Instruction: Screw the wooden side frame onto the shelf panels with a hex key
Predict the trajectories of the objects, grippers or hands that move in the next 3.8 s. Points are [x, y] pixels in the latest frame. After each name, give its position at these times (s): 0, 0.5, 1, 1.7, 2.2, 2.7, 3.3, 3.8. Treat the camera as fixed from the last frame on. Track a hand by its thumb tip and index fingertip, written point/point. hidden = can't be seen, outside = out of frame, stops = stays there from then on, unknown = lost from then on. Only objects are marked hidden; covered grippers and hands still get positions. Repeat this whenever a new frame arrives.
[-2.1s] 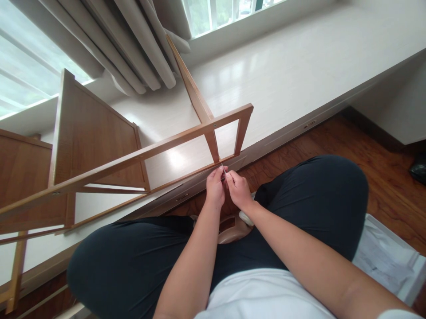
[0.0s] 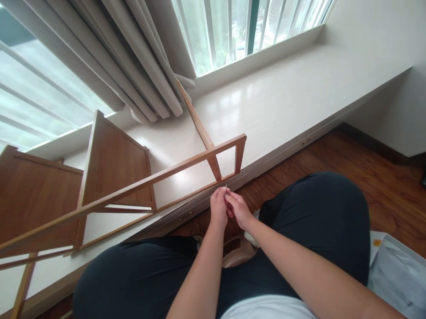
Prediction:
metal hex key: [226, 189] [220, 193] [220, 196] [219, 199] [220, 190] stops
left hand: [226, 187]/[229, 192] [218, 189]/[212, 193] [216, 171]/[214, 166] [216, 175]/[216, 172] [212, 187]/[215, 185] stops
right hand: [224, 195]/[224, 201] [216, 198]/[219, 209] [207, 211]/[209, 223] [215, 203]/[220, 212] [218, 197]/[223, 204] [219, 197]/[224, 204] [220, 196]/[227, 203] [223, 195]/[227, 203]

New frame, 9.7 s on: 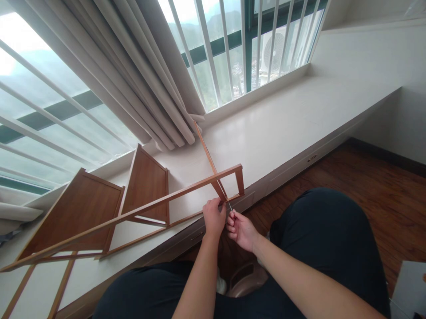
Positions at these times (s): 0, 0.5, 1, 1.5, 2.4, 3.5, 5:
metal hex key: [231, 208] [231, 207] [228, 211] [227, 208] [229, 193] [222, 191] [218, 186]
left hand: [223, 204]/[225, 203] [223, 204]/[225, 204] [223, 204]/[225, 204] [221, 203]/[225, 210] [226, 190]/[229, 194] [220, 185]/[223, 189] [219, 180]/[223, 190]
right hand: [232, 210]/[233, 217] [232, 211]/[235, 217] [231, 215]/[234, 222] [230, 213]/[232, 223] [230, 206]/[232, 210] [223, 198]/[227, 201] [223, 186]/[221, 197]

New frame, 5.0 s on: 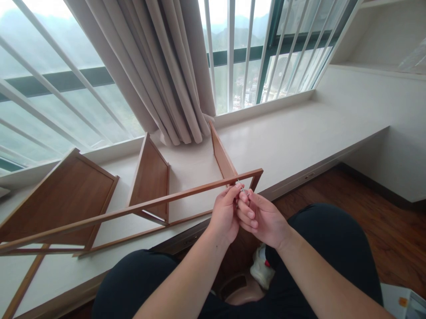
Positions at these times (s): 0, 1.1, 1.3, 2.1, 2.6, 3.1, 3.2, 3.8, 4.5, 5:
metal hex key: [241, 189] [242, 187] [241, 187] [241, 209] stops
left hand: [243, 183]/[243, 194] [243, 181]/[245, 189] [242, 182]/[245, 191] [236, 208]/[233, 211] [227, 208]/[229, 203] stops
right hand: [247, 190]/[243, 200] [241, 189]/[249, 199] [243, 189]/[247, 200] [239, 215]/[242, 224] [237, 214]/[241, 221] [236, 215]/[240, 222] [236, 215]/[240, 222] [237, 213]/[240, 221] [237, 215]/[243, 222] [237, 210]/[239, 222]

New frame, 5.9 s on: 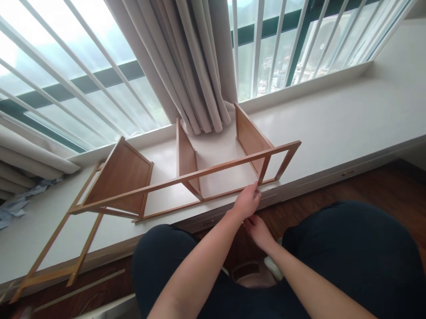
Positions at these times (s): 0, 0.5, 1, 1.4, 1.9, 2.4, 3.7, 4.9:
metal hex key: [234, 201] [220, 204] [186, 188] [200, 182] [199, 184] [200, 182] [199, 181] [219, 205]
left hand: [259, 195]/[259, 183] [177, 192]/[184, 195] [197, 193]/[200, 194] [207, 187]/[214, 187] [207, 187]/[211, 192] [208, 187]/[213, 188] unknown
right hand: [240, 216]/[243, 225] [220, 209]/[227, 226] [185, 194]/[191, 210] [199, 186]/[206, 200] [198, 185]/[205, 200] [199, 184]/[204, 201] [198, 185]/[203, 200] [217, 206]/[221, 215]

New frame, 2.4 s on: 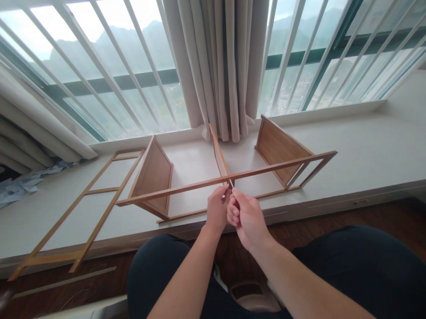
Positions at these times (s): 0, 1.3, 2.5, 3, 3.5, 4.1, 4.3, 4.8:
metal hex key: [232, 184] [231, 184] [233, 213] stops
right hand: [232, 186]/[233, 203] [231, 188]/[232, 203] [231, 213]/[233, 223] [231, 214]/[233, 224] [232, 213]/[234, 225] [231, 217]/[237, 227] [231, 218]/[238, 226] [233, 214]/[234, 226]

